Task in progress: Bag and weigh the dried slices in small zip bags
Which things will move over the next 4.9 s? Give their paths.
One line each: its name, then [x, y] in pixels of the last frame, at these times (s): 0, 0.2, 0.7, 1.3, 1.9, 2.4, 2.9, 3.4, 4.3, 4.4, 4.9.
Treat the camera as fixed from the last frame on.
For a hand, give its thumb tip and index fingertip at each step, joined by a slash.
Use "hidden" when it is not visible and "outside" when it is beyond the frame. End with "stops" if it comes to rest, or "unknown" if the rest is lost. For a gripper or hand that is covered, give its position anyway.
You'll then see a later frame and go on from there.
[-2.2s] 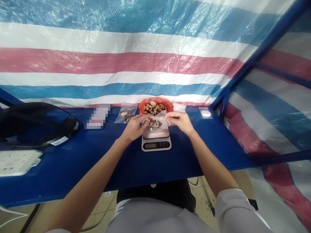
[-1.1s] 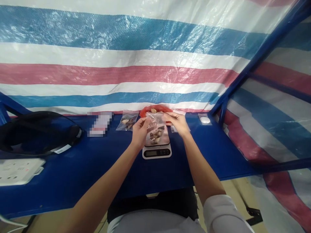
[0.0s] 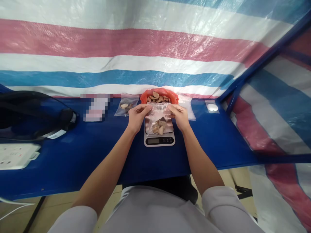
left hand: [152, 107]/[151, 108] [150, 106]/[149, 107] [152, 107]/[150, 109] [151, 108]/[149, 109] [153, 109]/[152, 111] [153, 109]/[152, 111] [157, 108]/[155, 111] [159, 108]/[157, 111] [159, 110]/[158, 113] stops

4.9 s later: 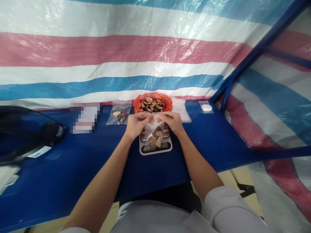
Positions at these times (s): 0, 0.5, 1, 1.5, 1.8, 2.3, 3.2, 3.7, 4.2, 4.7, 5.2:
clear zip bag of dried slices: [155, 131] [155, 132] [155, 133] [154, 132] [154, 133] [156, 132] [155, 130] [155, 130] [149, 125] [131, 117] [116, 113]
clear zip bag of dried slices: [119, 114] [119, 114] [119, 114] [119, 114] [119, 114] [119, 114] [119, 114] [119, 114] [119, 114] [119, 114] [105, 113]
left hand: [154, 116]/[153, 119] [156, 117]/[153, 118] [157, 118]/[154, 118] [155, 116]/[153, 117] [155, 117]/[153, 118] [153, 116]/[152, 118] [151, 114]/[150, 117] [151, 114]/[151, 117] [143, 109]/[145, 112] [116, 110]/[118, 108] [103, 109]/[106, 104]
right hand: [159, 115]/[158, 117] [159, 116]/[158, 118] [158, 117]/[157, 119] [158, 116]/[158, 117] [158, 116]/[159, 117] [158, 115]/[158, 117] [160, 113]/[159, 117] [161, 114]/[159, 115] [154, 118]/[155, 114] [134, 109]/[134, 109] [119, 103]/[116, 102]

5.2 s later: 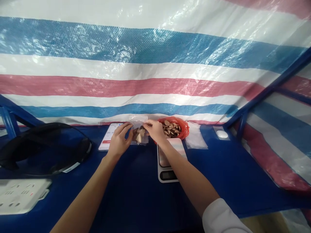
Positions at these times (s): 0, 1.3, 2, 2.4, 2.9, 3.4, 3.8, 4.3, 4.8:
clear zip bag of dried slices: [140, 133] [142, 132] [144, 132] [147, 134] stops
left hand: [132, 130]/[134, 126] [132, 134]/[135, 130] [134, 137]/[139, 131] [137, 137]/[140, 131] [153, 146]/[155, 139] [154, 148]/[156, 140] [155, 148]/[155, 141] [155, 148]/[154, 141] [152, 149]/[151, 139]
right hand: [144, 124]/[141, 124] [143, 136]/[141, 132] [142, 138]/[140, 133] [144, 139]/[140, 136] [178, 146]/[174, 142] [192, 150]/[188, 143] [192, 150]/[188, 144] [192, 150]/[188, 144] [192, 143]/[190, 138]

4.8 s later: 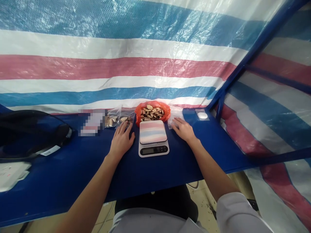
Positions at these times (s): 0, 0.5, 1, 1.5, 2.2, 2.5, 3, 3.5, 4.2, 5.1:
small clear zip bag: hidden hidden [176, 117] [175, 118] [156, 124] [153, 124] [145, 123] [140, 126] [142, 127] [139, 126]
left hand: [133, 132]/[132, 124] [133, 132]/[132, 123] [134, 132]/[133, 123] [134, 127]/[135, 122] [151, 116]/[153, 114] [148, 119]/[148, 116] [140, 113]/[140, 109] [141, 116]/[143, 113] [137, 111]/[136, 111] [141, 111]/[140, 116]
right hand: [173, 125]/[171, 121] [172, 125]/[170, 123] [174, 124]/[171, 123] [178, 120]/[176, 120] [163, 117]/[158, 119] [163, 114]/[160, 116] [149, 109]/[146, 108] [143, 112]/[142, 111] [144, 112]/[143, 113] [143, 112]/[141, 113]

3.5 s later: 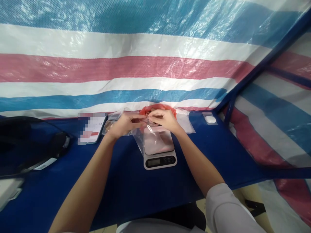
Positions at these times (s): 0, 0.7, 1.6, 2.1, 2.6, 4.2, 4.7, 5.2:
small clear zip bag: [146, 135] [148, 135] [145, 134] [145, 135] [147, 134] [147, 131] [148, 129] [138, 124]
left hand: [147, 124]/[149, 119] [143, 118]/[141, 116] [146, 118]/[145, 123] [150, 119]/[146, 126] [146, 121]/[140, 128] [154, 129]/[153, 113] [156, 129]/[152, 113] [147, 120]/[143, 110]
right hand: [149, 119]/[148, 117] [150, 119]/[148, 119] [148, 118]/[147, 120] [150, 119]/[148, 117] [156, 120]/[154, 121] [149, 123]/[149, 123] [149, 123]/[148, 121] [161, 115]/[158, 115]

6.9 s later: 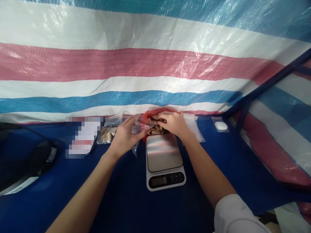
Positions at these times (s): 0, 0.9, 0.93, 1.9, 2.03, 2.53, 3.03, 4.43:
small clear zip bag: [139, 132] [141, 133] [141, 133] [143, 138] [143, 139] [143, 139] [143, 137] [149, 138]
handful of dried slices: [160, 121] [159, 120] [159, 121] [155, 126] [154, 126] [153, 125] [149, 126] [150, 130]
left hand: [150, 128]/[145, 116] [153, 133]/[150, 118] [153, 133]/[150, 118] [157, 134]/[153, 117] [157, 135]/[152, 116] [159, 136]/[153, 117] [156, 134]/[148, 114] [152, 134]/[153, 125]
right hand: [158, 120]/[156, 119] [159, 121]/[159, 116] [158, 121]/[158, 117] [151, 130]/[151, 133] [151, 131]/[151, 134] [152, 130]/[150, 131] [156, 128]/[151, 124] [156, 124]/[154, 126]

